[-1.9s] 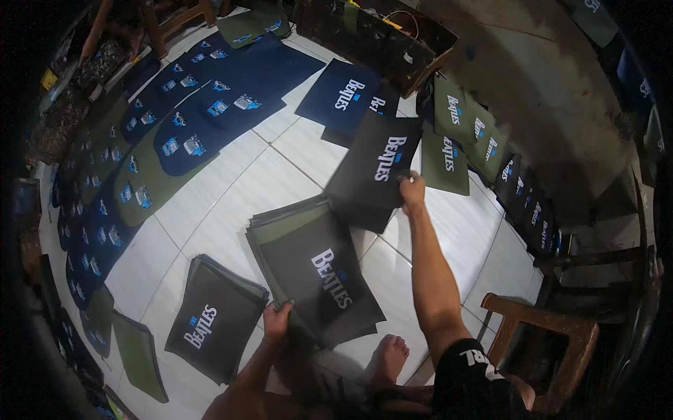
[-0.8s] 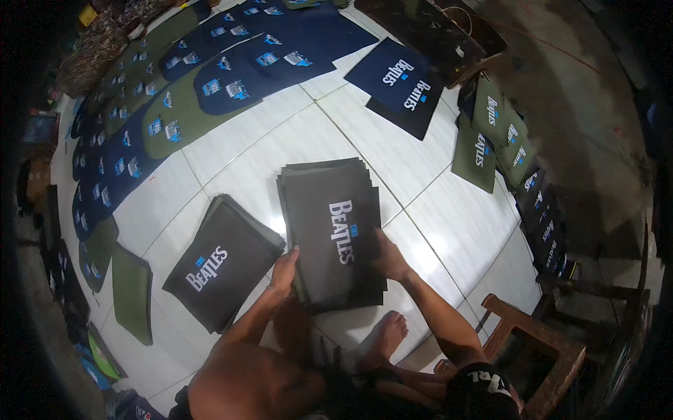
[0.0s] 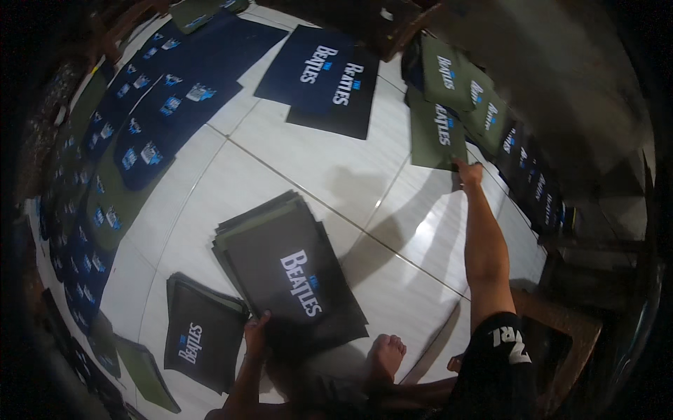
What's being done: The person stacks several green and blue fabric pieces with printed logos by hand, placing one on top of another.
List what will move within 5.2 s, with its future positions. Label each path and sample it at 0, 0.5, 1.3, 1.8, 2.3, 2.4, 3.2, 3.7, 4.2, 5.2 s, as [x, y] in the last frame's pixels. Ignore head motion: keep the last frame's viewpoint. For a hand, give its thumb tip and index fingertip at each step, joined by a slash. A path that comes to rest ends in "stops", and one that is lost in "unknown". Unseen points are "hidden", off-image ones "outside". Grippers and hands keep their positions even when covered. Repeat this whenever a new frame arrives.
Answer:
thick stack of Beatles fabric pieces: [288, 273] [297, 274] [297, 270] [296, 277] [296, 272] [299, 272] [301, 274] [304, 272] [300, 272] [248, 286]
green Beatles fabric piece: [436, 132] [364, 173] [291, 284] [292, 280] [291, 280] [292, 282] [243, 248] [248, 239] hidden hidden
navy and black Beatles fabric pair: [314, 76] [314, 76] [314, 76] [308, 67] [322, 91] [316, 99] [277, 324] [272, 325] [278, 320] outside
left hand: [266, 313]/[271, 316] [273, 307]/[283, 308] [280, 313]/[283, 309] [280, 326]/[280, 317] [278, 316]/[279, 314] [279, 313]/[281, 313] [286, 304]/[290, 299] [289, 302]/[290, 297] [284, 289]/[281, 280] [209, 295]/[173, 270]
right hand: [452, 160]/[470, 168] [387, 226]/[380, 227] [383, 170]/[383, 169] [337, 103]/[381, 94] [382, 123]/[377, 124] [388, 127]/[382, 124] [351, 310]/[350, 287] [344, 272]/[353, 261] [324, 280]/[324, 275] [313, 283]/[335, 252]

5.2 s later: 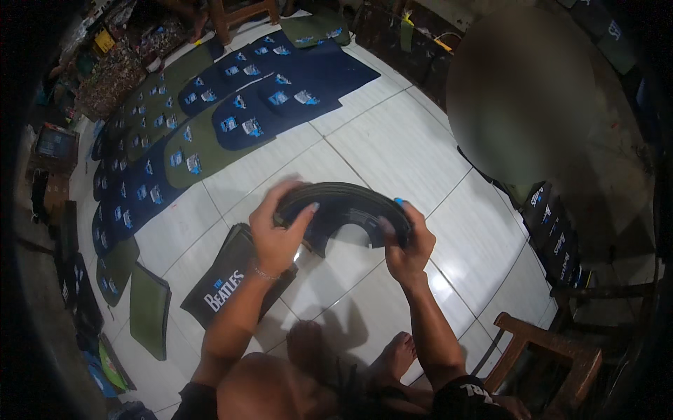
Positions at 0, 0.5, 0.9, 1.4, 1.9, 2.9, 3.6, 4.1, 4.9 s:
thick stack of Beatles fabric pieces: [344, 208] [355, 193] [359, 200] [366, 201] [366, 206] [347, 258] [453, 223] [349, 263] [347, 265]
navy and black Beatles fabric pair: [344, 215] [356, 208] [359, 212] [368, 213] [367, 217] [346, 265] [444, 227] [344, 264] [344, 265]
left hand: [311, 207]/[298, 178] [314, 194]/[308, 179] [317, 206]/[319, 176] [329, 199]/[333, 178] [339, 203]/[333, 179] [326, 216]/[332, 207] [332, 236]/[330, 223] [322, 281]/[326, 277] [317, 278]/[311, 267]
right hand: [382, 225]/[405, 201] [381, 208]/[388, 190] [385, 216]/[391, 201] [383, 214]/[397, 196] [384, 222]/[393, 201] [388, 251]/[383, 242] [486, 222]/[484, 215] [376, 251]/[376, 250] [370, 258]/[369, 253]

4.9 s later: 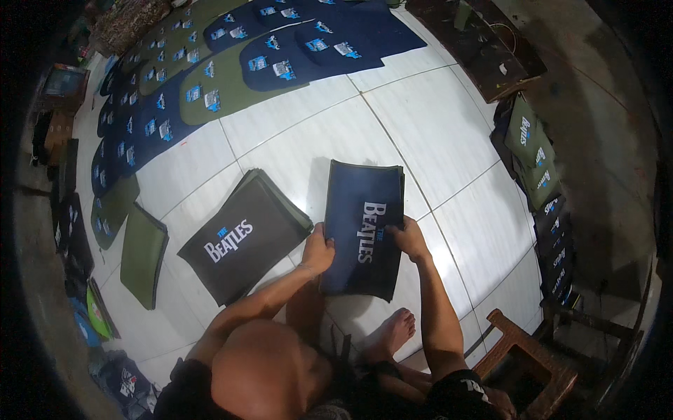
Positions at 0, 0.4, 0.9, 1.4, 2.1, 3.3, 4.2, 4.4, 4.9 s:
thick stack of Beatles fabric pieces: [364, 230] [376, 233] [381, 224] [372, 238] [392, 230] [384, 194] [394, 193] [387, 198] [384, 201]
navy and black Beatles fabric pair: [364, 231] [380, 234] hidden hidden hidden hidden hidden hidden hidden
single black Beatles fabric piece: hidden hidden [382, 224] [372, 241] hidden hidden hidden hidden hidden
left hand: [330, 239]/[326, 226] [344, 232]/[349, 222] [340, 181]/[358, 189] [347, 249]/[349, 234] [359, 232]/[377, 200] [350, 184]/[357, 167] [349, 187]/[353, 176] [348, 199]/[352, 183] [351, 204]/[353, 177]
right hand: [388, 227]/[387, 222] [412, 224]/[409, 218] [429, 246]/[426, 237] [401, 279]/[396, 267] [429, 232]/[422, 220] [427, 209]/[431, 192] [421, 212]/[424, 198] [417, 215]/[423, 203] [413, 214]/[420, 201]

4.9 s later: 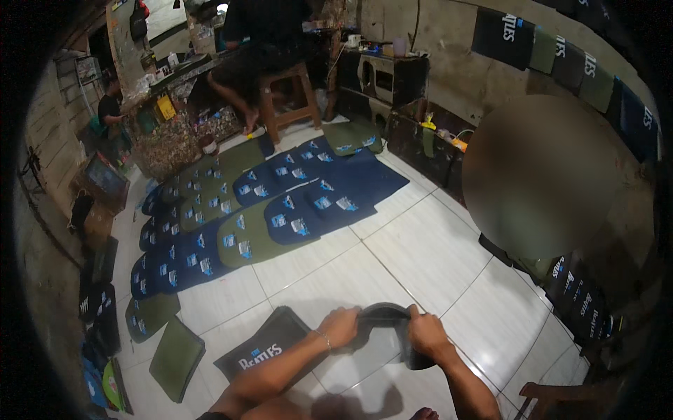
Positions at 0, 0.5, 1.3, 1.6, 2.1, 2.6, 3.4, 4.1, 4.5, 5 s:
thick stack of Beatles fabric pieces: [385, 317] [380, 317] [382, 328] [381, 327] [361, 322] [378, 333] [377, 310] [407, 310] [395, 306] [387, 318]
navy and black Beatles fabric pair: hidden hidden hidden hidden [365, 320] [383, 340] hidden hidden hidden hidden
single black Beatles fabric piece: hidden hidden [382, 323] [381, 323] hidden hidden hidden [406, 316] [395, 308] [387, 319]
left hand: [359, 323]/[359, 303] [359, 324]/[360, 323] [361, 354]/[363, 354] [376, 352]/[368, 341] [367, 341]/[367, 341] [374, 351]/[371, 349] [384, 330]/[365, 301] [383, 338]/[344, 292] [349, 317]/[353, 307] [353, 309]/[354, 306]
right hand: [411, 323]/[415, 311] [403, 294]/[401, 289] [406, 351]/[402, 350] [393, 362]/[404, 338] [370, 368]/[376, 343] [384, 331]/[382, 328] [380, 288]/[414, 223] [436, 300]/[425, 289] [443, 300]/[442, 290] [429, 314]/[427, 310]

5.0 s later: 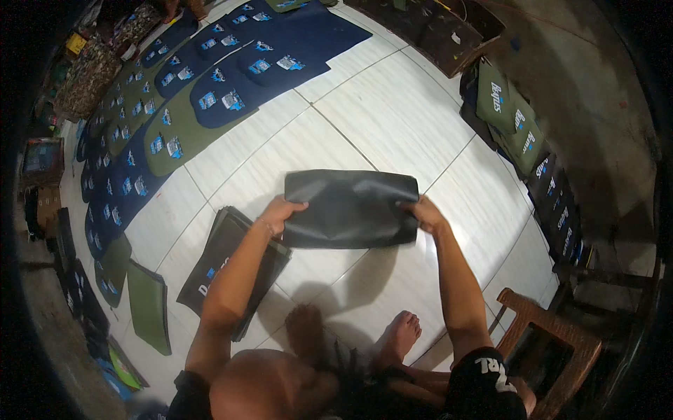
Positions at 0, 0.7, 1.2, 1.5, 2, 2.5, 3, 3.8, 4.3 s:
thick stack of Beatles fabric pieces: [350, 209] [353, 213] [340, 177] [333, 167] [331, 161] [346, 245] [347, 242] [350, 242] [357, 243]
single black Beatles fabric piece: [350, 210] [353, 215] [340, 178] [333, 169] [332, 164] hidden hidden hidden hidden
left hand: [306, 202]/[307, 196] [318, 215]/[316, 203] [306, 199]/[290, 185] [299, 194]/[288, 190] [289, 180]/[286, 164] [289, 254]/[306, 252] [284, 245]/[281, 207] [305, 230]/[291, 218] [317, 233]/[313, 224]
right hand: [401, 203]/[397, 196] [389, 221]/[387, 209] [373, 217]/[381, 203] [383, 214]/[384, 204] [406, 198]/[403, 187] [398, 266]/[386, 260] [422, 259]/[413, 241] [397, 243]/[409, 245] [404, 240]/[404, 251]

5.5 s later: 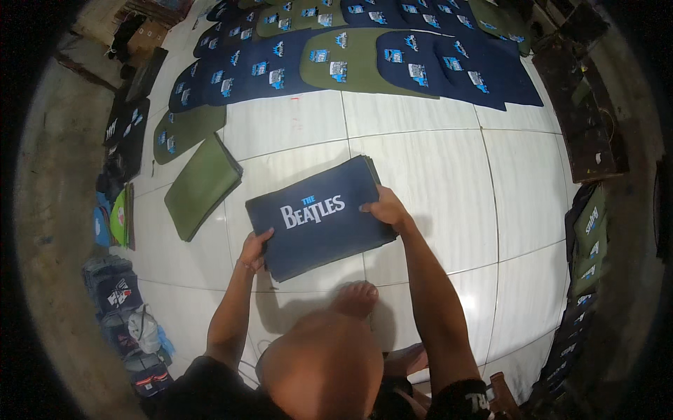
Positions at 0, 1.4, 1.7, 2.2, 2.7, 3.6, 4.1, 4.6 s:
thick stack of Beatles fabric pieces: [319, 219] [321, 216] [325, 219] [324, 218] [319, 220] [319, 224] [423, 202] [462, 225]
navy and black Beatles fabric pair: [318, 217] [322, 214] [325, 216] [323, 217] [316, 218] [316, 223] [414, 205] hidden
left hand: [273, 228]/[276, 225] [276, 235]/[272, 233] [281, 236]/[272, 233] [277, 235]/[266, 231] [270, 228]/[262, 228] [271, 238]/[262, 231] [310, 222]/[305, 208] [420, 224]/[436, 237]
right hand: [362, 209]/[364, 192] [363, 199]/[384, 190] [362, 201]/[376, 199] [364, 203]/[374, 204] [357, 208]/[373, 202] [357, 220]/[362, 210] [445, 214]/[448, 203] [416, 249]/[423, 245]

